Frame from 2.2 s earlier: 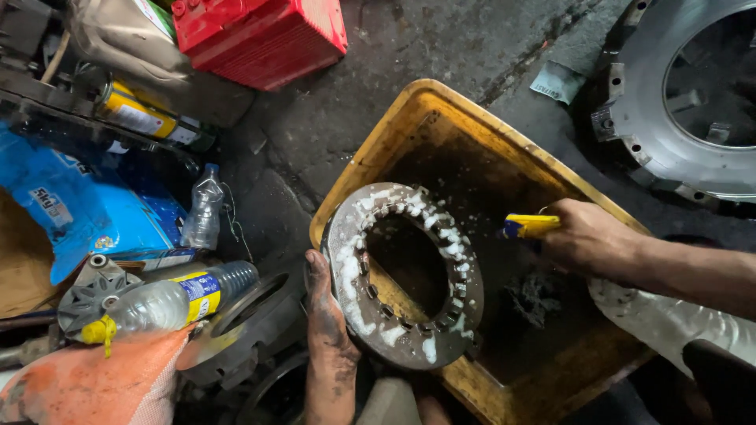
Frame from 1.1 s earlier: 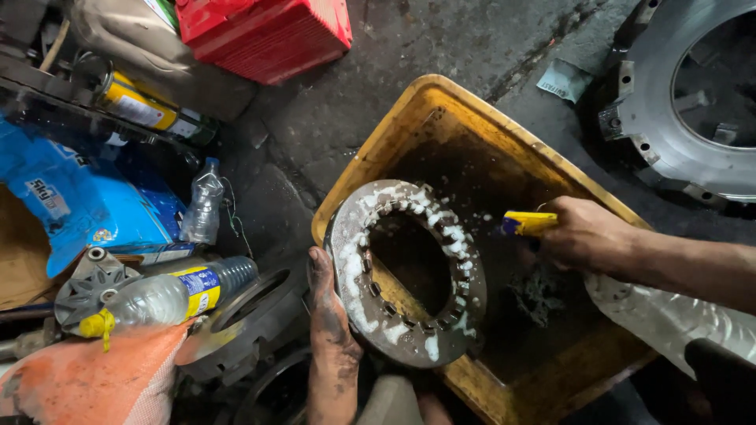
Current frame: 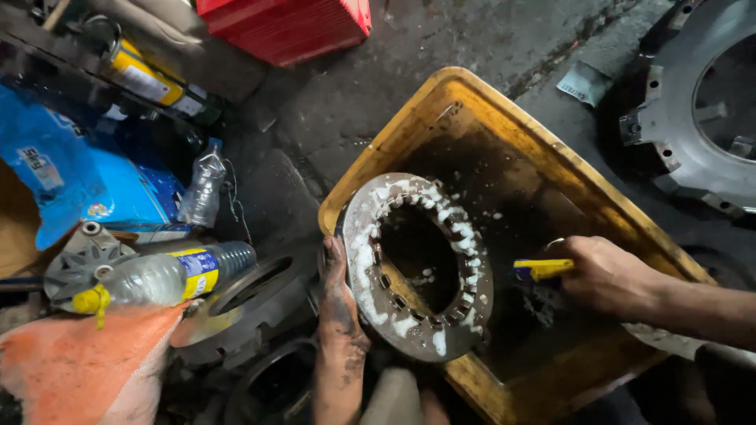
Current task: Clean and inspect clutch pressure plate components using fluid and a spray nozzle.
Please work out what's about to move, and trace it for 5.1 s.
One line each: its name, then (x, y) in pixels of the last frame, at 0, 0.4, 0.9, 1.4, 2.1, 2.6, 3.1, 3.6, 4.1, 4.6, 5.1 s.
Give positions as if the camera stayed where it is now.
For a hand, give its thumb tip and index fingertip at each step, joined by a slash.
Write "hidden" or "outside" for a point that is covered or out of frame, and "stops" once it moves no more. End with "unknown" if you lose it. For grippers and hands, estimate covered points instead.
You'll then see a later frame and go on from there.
ring-shaped metal clutch pressure plate: (416, 267) (485, 307) (469, 324) (342, 286) (349, 272) (360, 276) (364, 274) (362, 271) (362, 267) (365, 276) (383, 275)
clear spray bottle with yellow and blue nozzle: (661, 334) (505, 217) (151, 212) (142, 190) stops
left hand: (327, 237)/(357, 215) (455, 269)/(462, 260) (440, 264)/(453, 255) (300, 249)/(331, 241) (288, 245)/(321, 237) (299, 246)/(332, 238) (300, 248)/(330, 238) (296, 249)/(332, 243) (301, 247)/(337, 242) (308, 245)/(340, 234) (299, 258)/(338, 237)
right hand: (562, 285)/(546, 259) (538, 170)/(497, 123) (239, 181)/(238, 153) (438, 246)/(433, 229) (461, 283)/(435, 252) (472, 273)/(448, 253) (465, 280)/(452, 242) (456, 266)/(448, 235) (437, 239)/(433, 220) (410, 203)/(408, 217) (362, 235)/(366, 195)

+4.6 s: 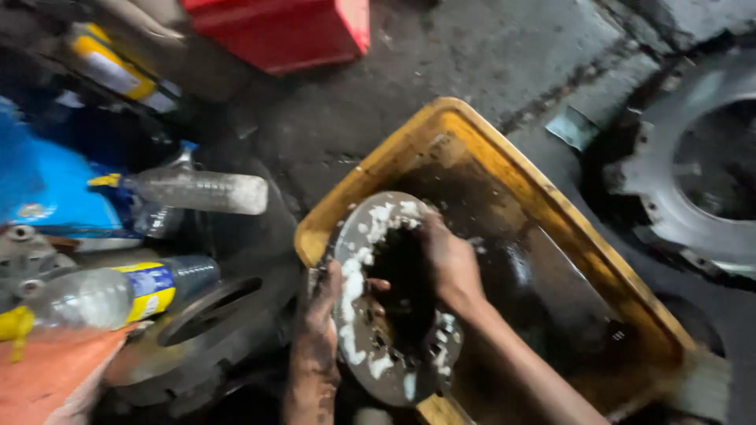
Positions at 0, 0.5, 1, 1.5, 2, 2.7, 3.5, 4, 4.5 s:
ring-shaped metal clutch pressure plate: (392, 297) (407, 296) (409, 297) (433, 313) (442, 303) (435, 294) (425, 289) (416, 299) (415, 296)
left hand: (334, 259)/(363, 249) (320, 273)/(355, 252) (289, 263)/(361, 236) (352, 261)/(367, 217) (368, 253)/(372, 212) (340, 268)/(351, 224) (357, 260)/(344, 221) (355, 267)/(350, 225) (351, 268)/(343, 226)
right hand: (430, 222)/(420, 235) (392, 252)/(395, 210) (370, 317)/(365, 242) (391, 419)/(396, 330) outside/(455, 359) outside/(489, 372) (473, 379)/(475, 338) (483, 312)/(476, 276) (489, 317)/(476, 288)

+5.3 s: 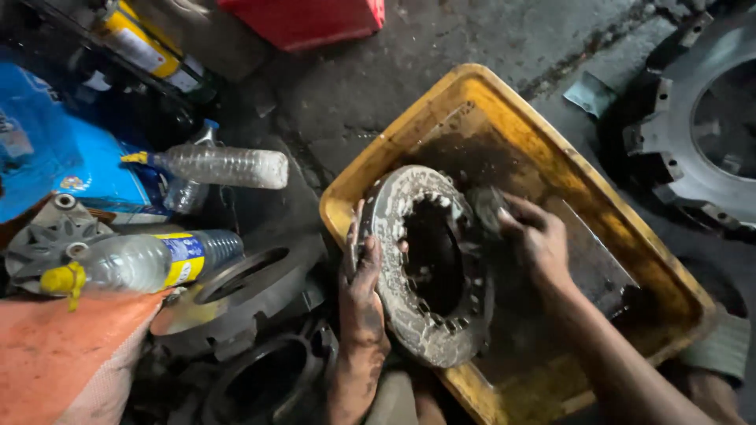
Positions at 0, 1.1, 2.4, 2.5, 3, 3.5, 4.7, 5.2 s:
ring-shaped metal clutch pressure plate: (425, 266) (426, 270) (423, 267) (424, 253) (432, 252) stops
dark scrubbing rag: (487, 210) (415, 192) (388, 323) (411, 309) (463, 329) (494, 321) (519, 300) (512, 290)
left hand: (368, 239)/(365, 204) (381, 239)/(371, 201) (351, 247)/(357, 211) (345, 244)/(356, 207) (334, 237)/(344, 201) (342, 220)/(344, 195) (350, 229)/(350, 205) (353, 226)/(347, 204)
right hand: (501, 219)/(501, 204) (421, 194)/(418, 180) (395, 296)/(397, 274) (419, 331)/(418, 305) (448, 326)/(447, 306) (483, 287)/(479, 288) (508, 303)/(521, 290) (509, 291)/(512, 256)

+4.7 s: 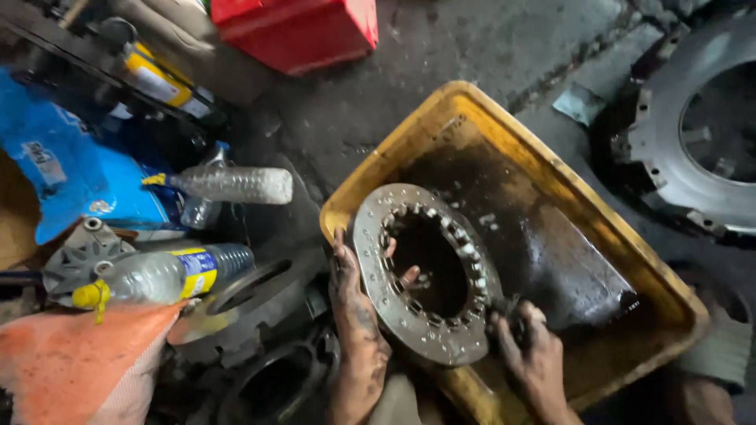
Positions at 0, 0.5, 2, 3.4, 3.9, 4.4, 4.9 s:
ring-shaped metal clutch pressure plate: (425, 274) (422, 278) (414, 277) (411, 276) (398, 283) (386, 275) (384, 281)
dark scrubbing rag: (506, 321) (503, 310) (446, 231) (496, 292) (508, 292) stops
small flat abrasive piece: hidden hidden hidden hidden (555, 254) (528, 251) hidden
left hand: (337, 254)/(342, 229) (340, 252)/(340, 228) (359, 242)/(359, 207) (374, 248)/(366, 210) (343, 243)/(344, 209) (345, 240)/(344, 206) (339, 242)/(343, 208)
right hand: (501, 322)/(515, 309) (506, 309)/(507, 274) (462, 253)/(444, 230) (509, 310)/(491, 289) (578, 322)/(567, 257) (554, 283)/(536, 235) (556, 319)/(550, 303)

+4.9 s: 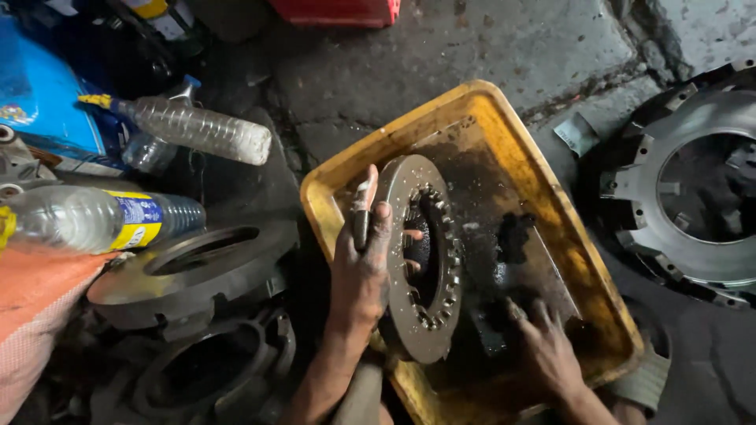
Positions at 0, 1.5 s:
ring-shaped metal clutch pressure plate: (418, 257) (468, 250)
left hand: (381, 203)/(375, 167) (431, 195)/(412, 158)
right hand: (533, 322)/(529, 306) (454, 234)/(453, 219)

